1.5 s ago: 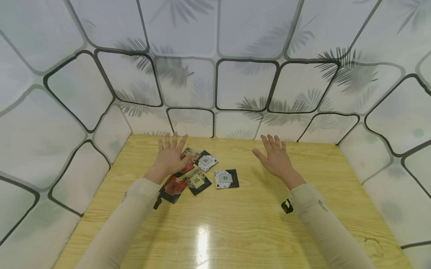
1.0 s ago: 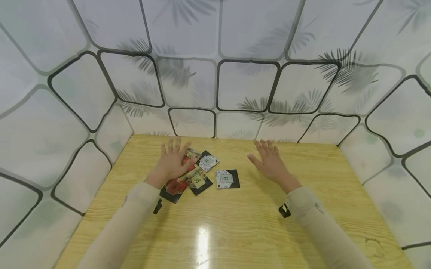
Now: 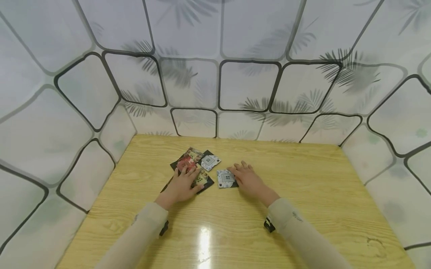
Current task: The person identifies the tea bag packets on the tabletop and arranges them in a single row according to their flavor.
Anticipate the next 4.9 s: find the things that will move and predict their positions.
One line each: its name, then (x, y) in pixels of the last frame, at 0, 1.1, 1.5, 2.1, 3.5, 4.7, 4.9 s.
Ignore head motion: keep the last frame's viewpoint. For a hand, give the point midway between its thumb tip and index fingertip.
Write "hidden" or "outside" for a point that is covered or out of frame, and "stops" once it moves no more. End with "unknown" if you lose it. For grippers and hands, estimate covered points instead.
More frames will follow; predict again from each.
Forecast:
white and black tea packet: (228, 179) (228, 179) (228, 179) (231, 178) (264, 164) stops
right hand: (231, 173) (229, 176) (229, 177) (229, 177) (262, 162) (267, 162) (267, 162)

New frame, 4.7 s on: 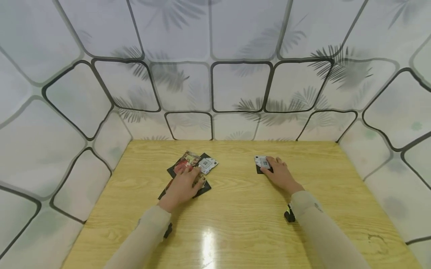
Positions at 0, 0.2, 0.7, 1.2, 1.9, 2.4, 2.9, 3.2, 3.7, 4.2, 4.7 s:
white and black tea packet: (206, 164) (206, 164) (213, 166) (214, 169) (216, 171) (217, 172) (218, 171) (220, 171) (224, 169) (229, 169) (234, 167)
left hand: (203, 174) (206, 172) (215, 167) (212, 165) (216, 168) (215, 167) (217, 170) (220, 169) (226, 168) (232, 167) (236, 165)

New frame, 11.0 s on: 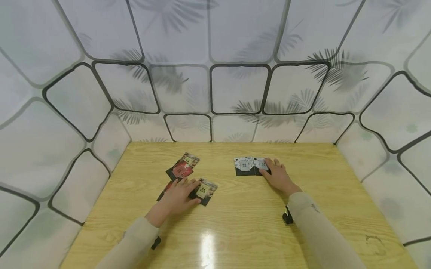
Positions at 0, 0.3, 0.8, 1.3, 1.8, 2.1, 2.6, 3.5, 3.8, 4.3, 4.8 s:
yellow and black tea packet: (204, 192) (204, 192) (206, 189) (210, 185) (212, 182) (213, 181) (215, 178) (219, 175) (220, 173) stops
left hand: (200, 190) (202, 189) (205, 188) (210, 183) (213, 180) (214, 179) (216, 176) (219, 173) (221, 171) stops

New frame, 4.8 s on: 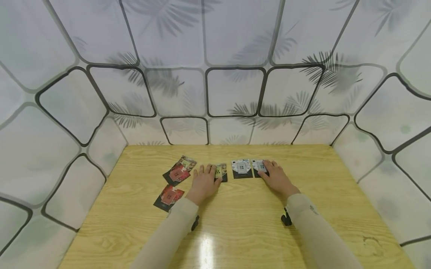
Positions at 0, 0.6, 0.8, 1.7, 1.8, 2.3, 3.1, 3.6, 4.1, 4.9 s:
red and black tea packet: (176, 175) (176, 175) (176, 175) (176, 175) (176, 175) (176, 175) (174, 176) (171, 179) (170, 180) (168, 182)

